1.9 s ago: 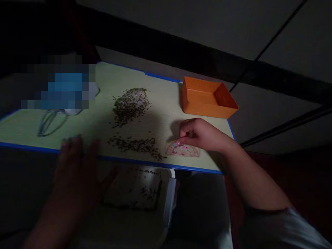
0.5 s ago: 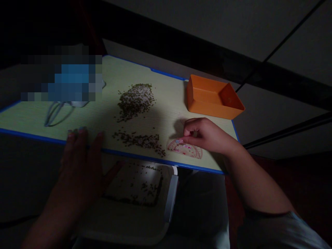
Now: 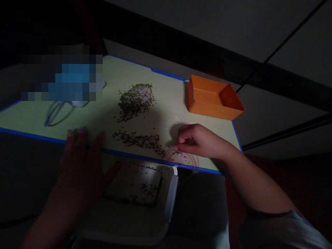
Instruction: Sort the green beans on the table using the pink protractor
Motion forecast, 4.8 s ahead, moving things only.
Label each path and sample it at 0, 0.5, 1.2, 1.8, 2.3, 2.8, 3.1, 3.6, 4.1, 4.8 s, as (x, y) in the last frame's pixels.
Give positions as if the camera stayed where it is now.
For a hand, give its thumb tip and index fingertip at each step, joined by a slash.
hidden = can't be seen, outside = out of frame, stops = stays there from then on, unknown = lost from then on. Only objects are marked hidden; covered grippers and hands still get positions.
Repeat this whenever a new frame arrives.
pink protractor: (181, 158) (186, 148) (196, 144) (194, 144) (191, 143) (190, 142) (191, 143) (191, 141) (192, 142) (188, 143)
right hand: (173, 149)/(189, 150) (182, 138)/(191, 141) (191, 134)/(200, 136) (189, 135)/(197, 137) (187, 134)/(195, 137) (186, 134)/(195, 137) (186, 133)/(195, 137) (186, 132)/(196, 135) (186, 133)/(196, 136) (183, 133)/(195, 136)

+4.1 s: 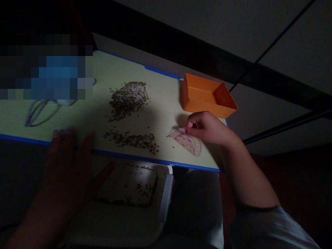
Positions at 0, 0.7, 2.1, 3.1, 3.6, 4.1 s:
pink protractor: (187, 141) (183, 142) (186, 140) (184, 141) (186, 136) (188, 129)
right hand: (181, 132)/(191, 135) (177, 132)/(190, 135) (183, 131)/(191, 134) (180, 132)/(189, 134) (183, 127)/(191, 131) (186, 119)/(194, 125)

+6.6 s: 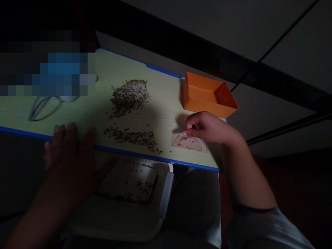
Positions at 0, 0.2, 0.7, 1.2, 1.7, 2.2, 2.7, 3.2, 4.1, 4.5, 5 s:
pink protractor: (189, 142) (186, 148) (182, 156) (181, 151) (180, 152) (178, 155) (178, 155) (178, 154) (179, 157) (179, 151) (178, 152)
right hand: (182, 135)/(192, 137) (179, 141)/(191, 141) (176, 148)/(189, 148) (175, 143)/(187, 144) (173, 146)/(184, 145) (172, 147)/(184, 148) (172, 147)/(184, 147) (171, 147)/(185, 147) (172, 149)/(185, 148) (173, 143)/(185, 144) (171, 144)/(183, 143)

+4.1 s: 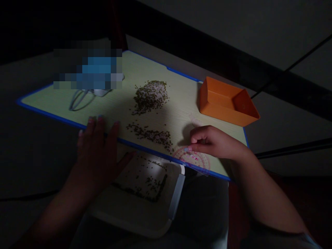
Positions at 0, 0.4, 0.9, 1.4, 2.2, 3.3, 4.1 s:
pink protractor: (192, 160) (193, 154) (191, 154) (191, 152) (191, 157) (190, 156) (191, 153)
right hand: (186, 150)/(199, 152) (188, 145)/(199, 148) (185, 146)/(196, 146) (186, 144)/(197, 146) (186, 149)/(198, 150) (185, 148)/(196, 149) (189, 142)/(199, 145)

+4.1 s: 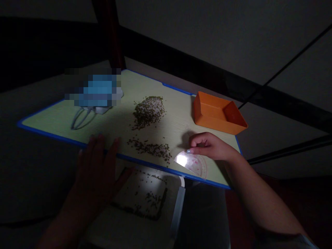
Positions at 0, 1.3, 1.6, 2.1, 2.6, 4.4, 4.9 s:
pink protractor: (190, 164) (200, 162) (195, 160) (190, 163) (184, 164) (186, 149) (198, 148)
left hand: (131, 166)/(117, 140) (124, 168)/(116, 142) (114, 166)/(113, 142) (110, 170)/(107, 145) (111, 168)/(108, 144) unknown
right hand: (188, 153)/(198, 155) (200, 150)/(200, 156) (197, 152)/(195, 158) (196, 151)/(196, 160) (186, 153)/(187, 161) (189, 143)/(194, 148) (203, 142)/(203, 153)

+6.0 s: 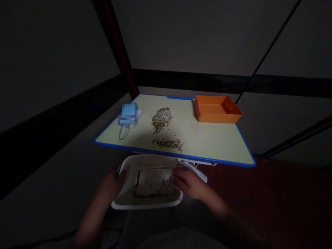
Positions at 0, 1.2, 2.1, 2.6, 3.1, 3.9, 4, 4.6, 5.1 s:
pink protractor: (169, 186) (202, 181) (189, 199) (181, 187) (174, 176) (175, 180) (175, 179) (174, 181) (194, 143)
white plastic tub with gray handles: (149, 183) (179, 185) (165, 191) (162, 185) (159, 176) stops
left hand: (125, 168)/(122, 169) (157, 174)/(158, 167) unknown
right hand: (171, 178)/(176, 185) (199, 172)/(203, 184) (191, 185)/(198, 199) (183, 178)/(189, 188) (176, 168)/(179, 173) (178, 171)/(179, 176) (178, 171)/(179, 175) (176, 171)/(180, 177) (194, 134)/(195, 140)

